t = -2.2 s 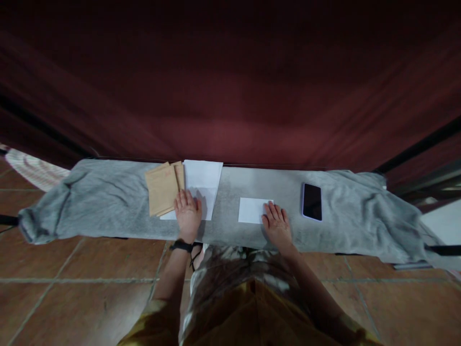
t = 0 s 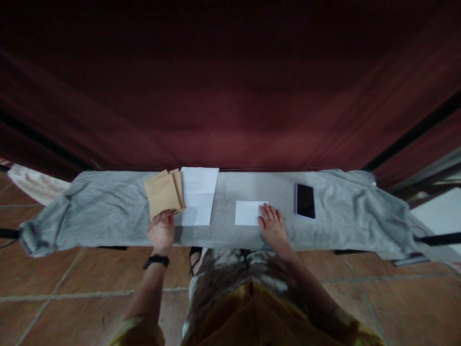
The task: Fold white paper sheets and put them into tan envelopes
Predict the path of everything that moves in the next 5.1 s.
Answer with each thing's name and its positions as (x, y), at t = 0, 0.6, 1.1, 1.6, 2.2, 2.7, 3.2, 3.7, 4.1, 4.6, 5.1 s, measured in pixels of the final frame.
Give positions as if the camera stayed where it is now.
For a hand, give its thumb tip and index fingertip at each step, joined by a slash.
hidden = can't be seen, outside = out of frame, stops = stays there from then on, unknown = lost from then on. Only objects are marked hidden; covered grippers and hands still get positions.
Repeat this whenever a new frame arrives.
tan envelope: (162, 195) (192, 202) (230, 208) (240, 229) (238, 229) (239, 230) (243, 229) (220, 224) (220, 223) (222, 223) (228, 225)
left hand: (171, 216)/(173, 214) (205, 220)/(207, 221) (249, 236)/(251, 223) (245, 252)/(248, 213) (248, 247)/(251, 218) (247, 248)/(255, 221) (236, 245)/(239, 216) (210, 240)/(206, 215) (209, 241)/(205, 215) (211, 241)/(208, 215) (217, 242)/(213, 215)
right hand: (261, 219)/(261, 208) (260, 218)/(261, 207) (249, 225)/(243, 226) (258, 225)/(256, 225) (268, 223)/(265, 222) (258, 231)/(254, 229) (264, 218)/(259, 223) (265, 216)/(269, 212) (267, 212)/(268, 208) (269, 209)/(268, 209) (262, 215)/(262, 220)

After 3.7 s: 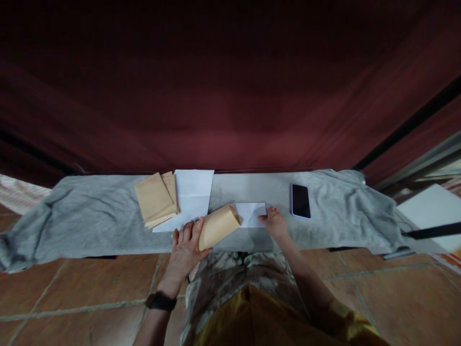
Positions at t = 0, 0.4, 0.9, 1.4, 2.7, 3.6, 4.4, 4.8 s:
tan envelope: (216, 228) (216, 227) (218, 227) (224, 229) (236, 230) (239, 210) (245, 198) (242, 201)
left hand: (206, 245)/(201, 219) (205, 246)/(200, 220) (207, 246)/(203, 219) (213, 247)/(209, 219) (225, 246)/(225, 217) (251, 228)/(245, 228) (237, 217)/(239, 208) (232, 218)/(231, 207)
right hand: (261, 217)/(265, 214) (263, 213)/(264, 210) (265, 211)/(264, 210) (258, 217)/(259, 222) (253, 226)/(250, 224) (258, 221)/(256, 214) (260, 222)/(260, 221) (257, 222)/(251, 215)

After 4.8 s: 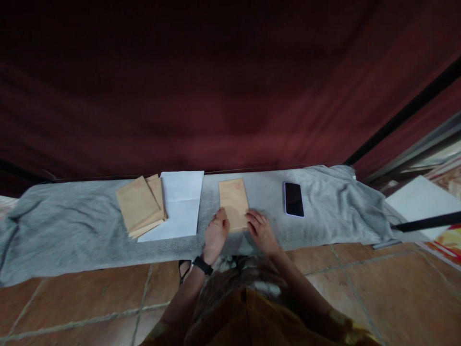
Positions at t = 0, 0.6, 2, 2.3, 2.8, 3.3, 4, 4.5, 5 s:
left hand: (224, 221)/(223, 210) (243, 197)/(240, 186) (246, 221)/(248, 208) (243, 229)/(245, 216) (225, 232)/(237, 223) (229, 234)/(236, 224) (232, 234)/(235, 225) stops
right hand: (250, 225)/(244, 218) (247, 226)/(243, 218) (250, 224)/(246, 222) (251, 224)/(245, 221) (250, 224)/(245, 222) (251, 225)/(245, 221) (241, 217)/(235, 210) (235, 200)/(233, 190) (235, 211)/(232, 200)

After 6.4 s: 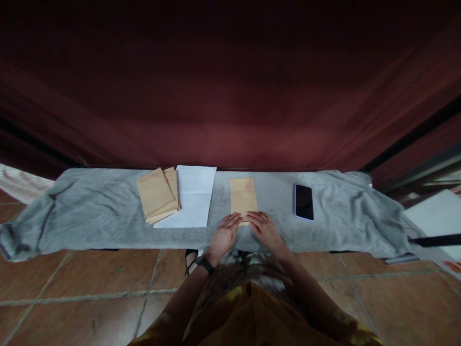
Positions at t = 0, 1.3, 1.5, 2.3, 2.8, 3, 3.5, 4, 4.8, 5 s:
left hand: (236, 228)/(245, 220) (242, 236)/(248, 224) (242, 235)/(247, 224) (248, 229)/(247, 214) (252, 210)/(247, 196) (254, 205)/(247, 191) (253, 201)/(253, 190) (252, 212)/(255, 202) (251, 239)/(248, 221) (248, 239)/(245, 220)
right hand: (252, 224)/(244, 218) (250, 238)/(247, 224) (252, 238)/(249, 224) (253, 238)/(251, 224) (252, 237)/(250, 223) (252, 237)/(251, 224) (253, 237)/(250, 224) (252, 236)/(250, 224) (256, 236)/(254, 222) (259, 234)/(258, 221)

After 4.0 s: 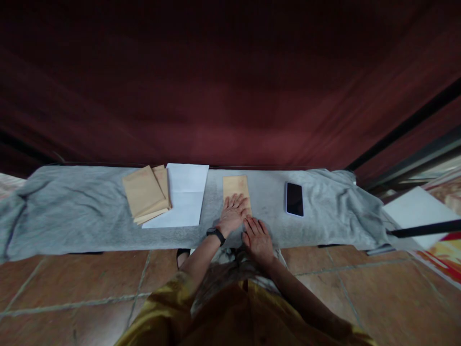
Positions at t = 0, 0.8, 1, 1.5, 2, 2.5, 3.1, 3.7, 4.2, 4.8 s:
left hand: (245, 210)/(248, 200) (243, 237)/(241, 218) (241, 237)/(238, 218) (235, 235)/(237, 221) (236, 234)/(238, 218) (236, 233)/(237, 217) (236, 233)/(237, 217) (232, 232)/(233, 216) (251, 226)/(247, 211) (251, 205)/(248, 193)
right hand: (245, 234)/(243, 221) (249, 234)/(246, 220) (251, 232)/(250, 219) (231, 222)/(230, 211) (235, 210)/(236, 199) (241, 207)/(245, 196) (244, 218)/(245, 206) (242, 234)/(245, 217) (248, 233)/(246, 217) (244, 233)/(246, 217)

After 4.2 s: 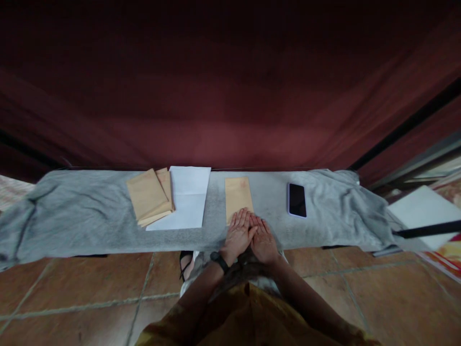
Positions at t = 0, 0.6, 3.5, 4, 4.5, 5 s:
tan envelope: (238, 200) (238, 200) hidden (249, 190) (249, 199) (241, 202)
left hand: (254, 227)/(250, 213) (253, 207)/(251, 194) unknown
right hand: (250, 234)/(248, 218) (247, 234)/(249, 219) (248, 233)/(249, 218) (249, 218)/(245, 215) (245, 220)/(239, 227) (250, 229)/(243, 226)

